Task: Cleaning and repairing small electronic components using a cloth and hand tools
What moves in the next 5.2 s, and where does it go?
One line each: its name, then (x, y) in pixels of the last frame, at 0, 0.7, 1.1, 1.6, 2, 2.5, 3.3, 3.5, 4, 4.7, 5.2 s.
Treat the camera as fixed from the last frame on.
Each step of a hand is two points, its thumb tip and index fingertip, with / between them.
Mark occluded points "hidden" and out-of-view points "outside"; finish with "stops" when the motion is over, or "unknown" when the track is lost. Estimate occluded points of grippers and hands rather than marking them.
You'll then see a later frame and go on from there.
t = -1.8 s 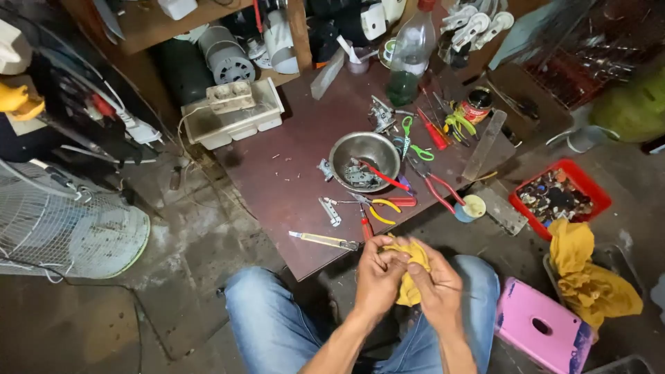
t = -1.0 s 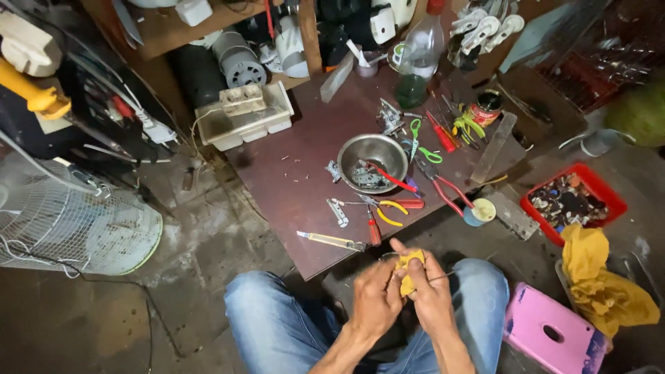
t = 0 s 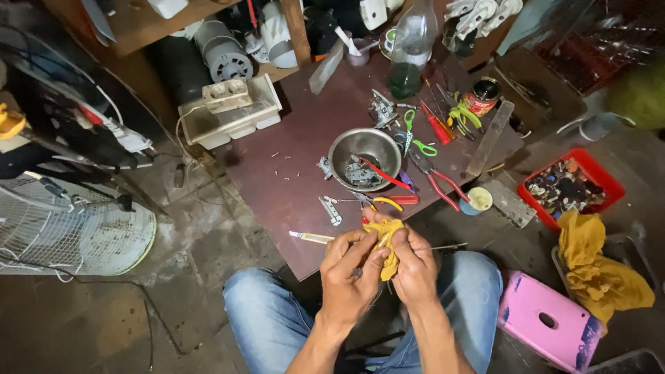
small yellow cloth: (387, 245) (380, 262) (363, 233) (369, 231) (384, 248) (398, 294) (382, 265) (388, 254) (383, 252) (401, 251) (387, 254)
small brass fitting: hidden (362, 237) (337, 208) (350, 214) (347, 228) (388, 257) (353, 223) (357, 226) (359, 225) (365, 240) (383, 254)
thin metal rod: (445, 247) (452, 248) (399, 248) (408, 236) (420, 235) (405, 253) (424, 259) (416, 272) hidden hidden hidden
left hand: (383, 250)/(377, 234) (356, 241)/(367, 239) (335, 214)/(344, 214) (349, 224)/(350, 219) (342, 234)/(347, 230) (380, 260)/(388, 258) (347, 227)/(362, 229) (354, 232)/(368, 235) (354, 230)/(366, 230) (359, 241)/(366, 234) (373, 250)/(386, 250)
right hand: (398, 230)/(374, 216) (411, 239)/(394, 228) (425, 250)/(407, 256) (422, 255)/(413, 238) (429, 254)/(423, 261) (411, 272)/(412, 271) (445, 269)/(432, 268) (434, 282)/(417, 279) (406, 262)/(409, 288) (428, 266)/(422, 254) (416, 263)/(404, 258)

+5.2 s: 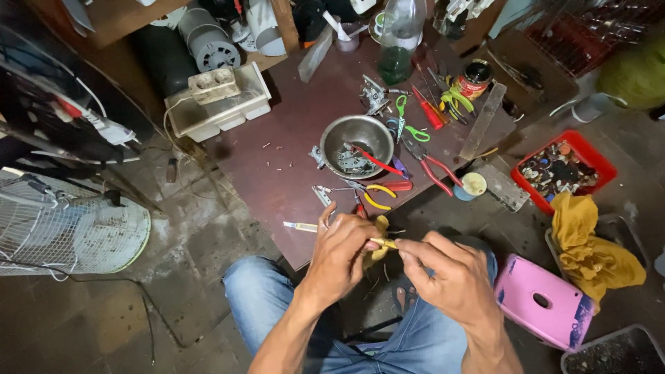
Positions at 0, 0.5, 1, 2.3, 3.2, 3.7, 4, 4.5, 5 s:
small yellow cloth: (380, 241) (388, 247) (384, 252) (377, 242) (381, 250) (380, 241) (385, 227) (403, 266) (395, 249)
small brass fitting: (376, 241) (381, 245) (375, 243) (365, 231) (371, 215) (360, 206) (358, 210) (366, 223) (378, 235)
left hand: (366, 237)/(379, 238) (370, 244)/(383, 241) (370, 241)/(377, 241) (361, 230)/(369, 229) (363, 215)/(372, 213) (349, 204)/(358, 202) (352, 215)/(356, 210) (359, 222)/(369, 218) (376, 233)/(382, 231)
right hand: (410, 250)/(398, 244) (408, 255)/(399, 251) (404, 255)/(395, 249) (403, 250)/(397, 243) (406, 258)/(405, 258) (396, 239)/(408, 256) (403, 231)/(412, 243) (418, 252)/(422, 265) (408, 246)/(410, 258)

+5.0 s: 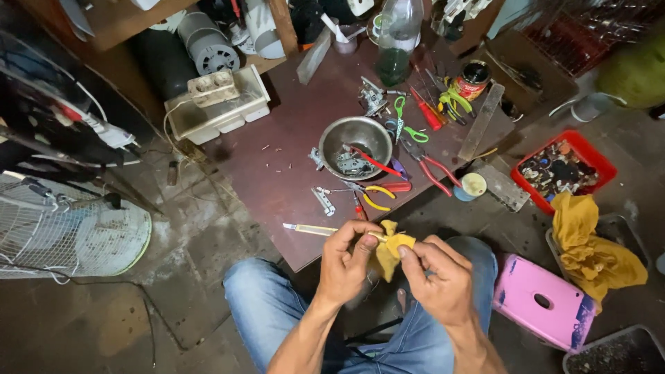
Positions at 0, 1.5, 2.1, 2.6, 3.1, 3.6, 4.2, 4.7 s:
small yellow cloth: (392, 249) (396, 239) (418, 250) (417, 245) (408, 225) (401, 251) (402, 246) (401, 268)
small brass fitting: (375, 236) (358, 210) (385, 212) (390, 212) (381, 213) (389, 238) (392, 245) (398, 248)
left hand: (373, 234)/(380, 231) (351, 205)/(363, 208) (380, 205)/(394, 213) (385, 209)/(398, 211) (387, 216)/(390, 211) (397, 242)/(404, 232) (395, 247)/(392, 239) (389, 243)/(398, 240)
right hand: (405, 247)/(407, 258) (420, 240)/(434, 259) (440, 247)/(443, 262) (436, 244)/(438, 258) (437, 243)/(440, 256) (422, 242)/(433, 257) (407, 250)/(412, 257) (412, 255)/(419, 265)

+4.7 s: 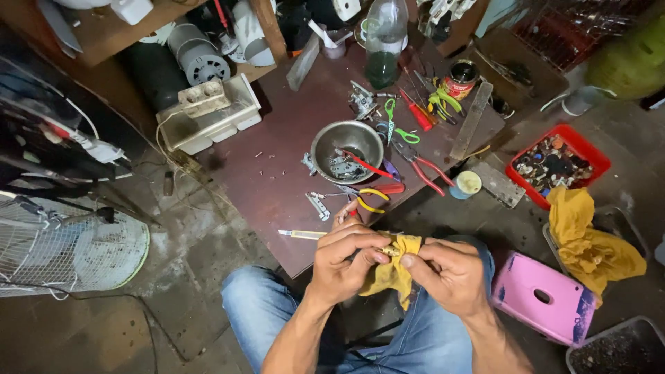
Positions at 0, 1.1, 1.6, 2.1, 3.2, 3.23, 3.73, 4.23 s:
small yellow cloth: (394, 270) (401, 243) (396, 248) (386, 242) (394, 257) (394, 258) (409, 262) (421, 276)
small brass fitting: (389, 250) hidden (364, 227) (375, 235) (366, 239) (366, 240) (381, 254) hidden
left hand: (379, 247)/(388, 243) (380, 266)/(389, 243) (359, 230)/(359, 223) (374, 240)/(370, 233) (362, 243)/(361, 235) (362, 245)/(362, 235) (380, 259)/(376, 249) (392, 317)/(412, 343)
right hand: (404, 257)/(412, 266) (401, 249)/(418, 266) (421, 252)/(430, 266) (406, 248)/(413, 260) (418, 267)/(413, 268) (420, 266)/(416, 269) (427, 266)/(425, 272) (450, 289)/(450, 298)

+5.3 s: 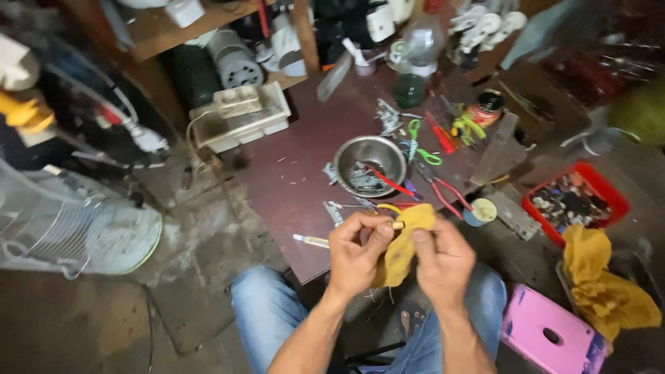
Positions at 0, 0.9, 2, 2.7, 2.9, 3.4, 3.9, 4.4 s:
small yellow cloth: (403, 244) (429, 252) (573, 275) (542, 210) (474, 163) (465, 153) (459, 159) (459, 159)
small brass fitting: (397, 224) hidden (283, 159) stops
red toothbrush: (390, 182) (390, 182) (390, 182) (390, 182) (390, 182) (390, 182) (380, 162) (405, 167)
left hand: (387, 224)/(386, 224) (266, 173)/(287, 156) (348, 230)/(343, 224) (353, 250)/(350, 242) (354, 253)/(350, 244) (337, 242)/(334, 237) (347, 181)/(348, 178) (358, 163)/(360, 165)
right hand: (419, 231)/(417, 221) (452, 243)/(455, 244) (632, 282)/(627, 286) (568, 206)/(569, 212) (494, 152)/(497, 145) (429, 148)/(431, 140) (388, 180)/(388, 174) (408, 178)/(407, 168)

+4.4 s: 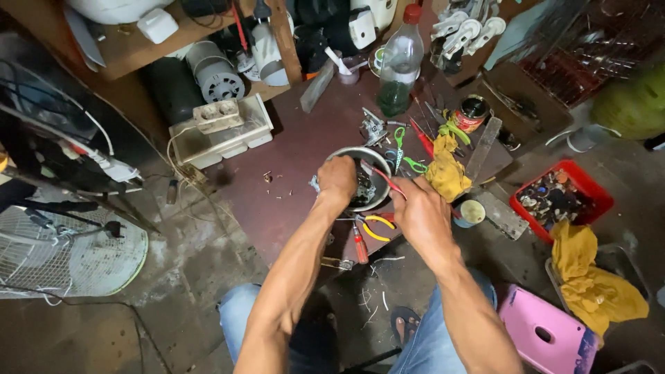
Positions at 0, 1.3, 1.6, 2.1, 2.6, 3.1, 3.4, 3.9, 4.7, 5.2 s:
red toothbrush: (390, 182) (382, 188) (381, 189) (377, 189) (385, 184) (389, 184) (373, 200) (379, 203) (398, 200) (399, 200)
left hand: (344, 175)/(346, 177) (357, 184)/(355, 177) (360, 182)/(360, 173) (358, 185)/(351, 168) (351, 182)/(346, 164) (351, 175)/(353, 172) (342, 173)/(348, 172) (338, 172)/(341, 171) (262, 225)/(240, 188) (263, 229)/(234, 188)
right hand: (394, 193)/(392, 183) (387, 199)/(381, 190) (391, 201)/(384, 192) (383, 202)/(379, 194) (387, 198)/(382, 191) (394, 199)/(389, 190) (387, 209)/(381, 202) (385, 214)/(381, 207) (404, 210)/(401, 199) (404, 209)/(402, 197)

